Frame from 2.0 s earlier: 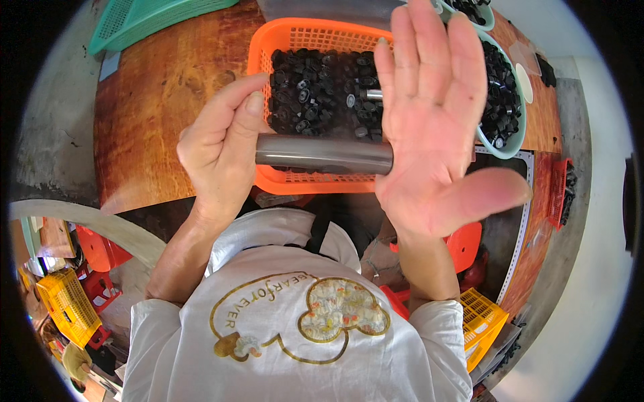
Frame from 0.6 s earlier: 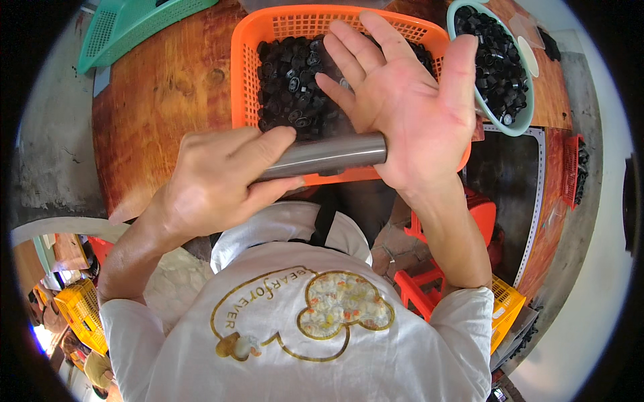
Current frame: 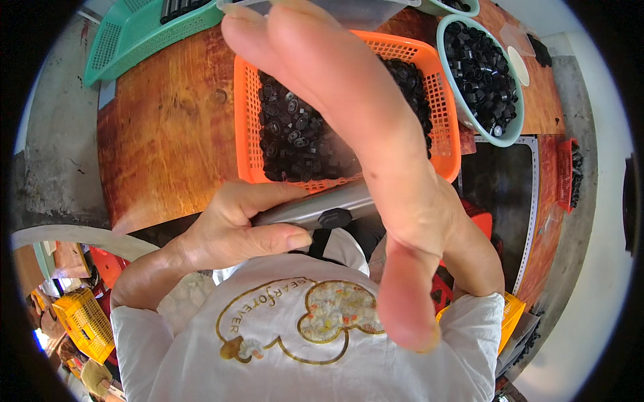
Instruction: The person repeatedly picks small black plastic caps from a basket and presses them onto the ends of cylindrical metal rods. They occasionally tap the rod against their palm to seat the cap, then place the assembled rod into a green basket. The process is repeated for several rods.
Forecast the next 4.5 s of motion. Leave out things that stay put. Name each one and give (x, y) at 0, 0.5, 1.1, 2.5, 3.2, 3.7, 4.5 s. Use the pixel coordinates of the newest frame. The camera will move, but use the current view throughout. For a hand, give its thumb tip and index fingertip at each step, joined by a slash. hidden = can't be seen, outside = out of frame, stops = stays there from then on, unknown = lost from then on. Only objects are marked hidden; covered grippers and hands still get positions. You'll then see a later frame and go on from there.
gray metal tube with black end cap: (314, 210) (306, 183) (299, 143) (304, 154) (286, 144) (283, 151) (264, 157)
left hand: (306, 239)/(313, 204) (294, 202)/(289, 165) (310, 181)/(316, 143) (291, 175)/(292, 149) (280, 178)/(278, 146) (269, 174)/(285, 146) (269, 176)/(269, 160)
right hand: (376, 200)/(359, 21) (427, 116)/(344, 30) (266, 180)/(271, 65) (321, 219)/(291, 3) (372, 93)/(324, 66) (331, 130)/(290, 124) (352, 119)/(317, 108)

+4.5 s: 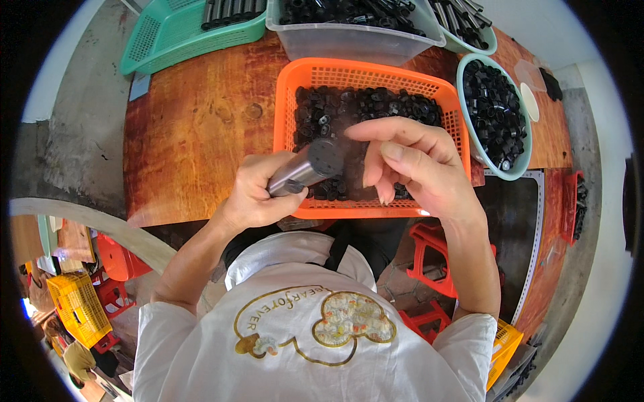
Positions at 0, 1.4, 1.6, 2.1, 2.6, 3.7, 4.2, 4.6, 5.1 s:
gray metal tube with black end cap: (298, 173) (287, 174) (288, 174) (287, 170) (290, 163) (317, 186) (318, 186) (320, 185) (323, 179)
tapered silver pronged tool: hidden (395, 139) (397, 139) (411, 128) (425, 140) (382, 168) (351, 154) (355, 152) (355, 136)
left hand: (301, 191)/(303, 176) (299, 196)/(297, 178) (298, 196)/(297, 176) (297, 194)/(296, 174) (300, 191)/(297, 170) (308, 197)/(312, 179) (309, 201)/(312, 178) (312, 200)/(315, 177) (314, 199)/(318, 176)
right hand: (385, 149)/(357, 136) (396, 146)/(400, 133) (396, 145)/(402, 136) (410, 135)/(420, 135) (433, 140)/(416, 130) (388, 211)/(375, 138) (366, 189)/(343, 125) (367, 194)/(347, 132) (361, 175)/(354, 128)

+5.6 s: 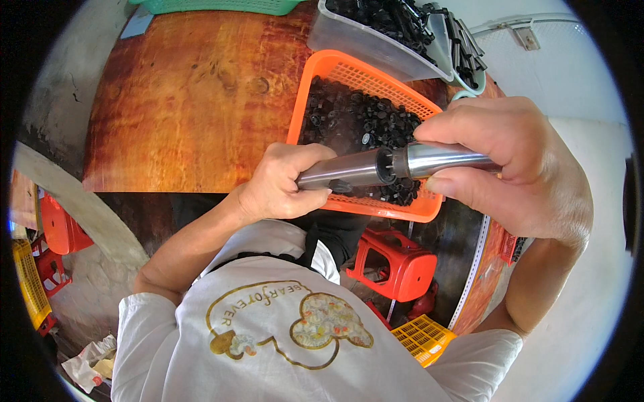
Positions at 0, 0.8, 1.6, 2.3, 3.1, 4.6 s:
gray metal tube with black end cap: (337, 171) (344, 179) (345, 185) (346, 185) (312, 142) outside
tapered silver pronged tool: (445, 160) (447, 179) (447, 191) (449, 188) (425, 151) (398, 147)
left hand: (322, 188)/(335, 166) (329, 186)/(338, 167) (325, 183)/(335, 171) (332, 181)/(334, 167) (306, 177)/(313, 157) outside
right hand: (447, 185)/(437, 142) (447, 198)/(438, 149) (449, 208)/(443, 162) (446, 206)/(443, 163) (422, 164)/(423, 146) (402, 157)/(407, 147)

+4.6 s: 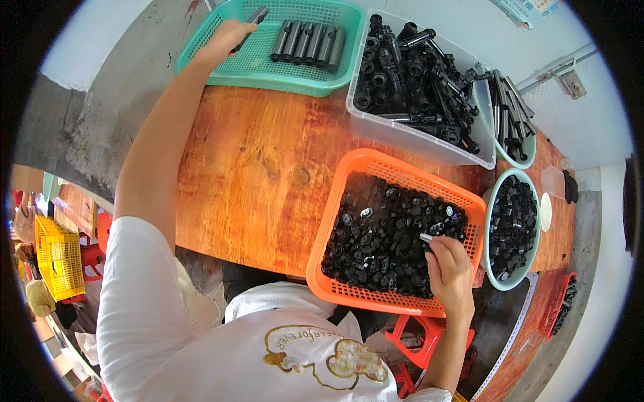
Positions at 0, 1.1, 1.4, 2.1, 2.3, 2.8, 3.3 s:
gray metal tube with black end cap: (249, 28) (273, 39) stops
left hand: (256, 25)/(248, 35) (257, 36)/(250, 29) (236, 56)/(246, 40) outside outside (338, 307)/(358, 285) (347, 288)/(361, 275)
right hand: (431, 254)/(436, 245) (419, 264)/(426, 255) (420, 253)/(425, 247) (513, 152)/(513, 146) (492, 133)/(498, 131) (502, 138)/(504, 136) (514, 137)/(522, 134)

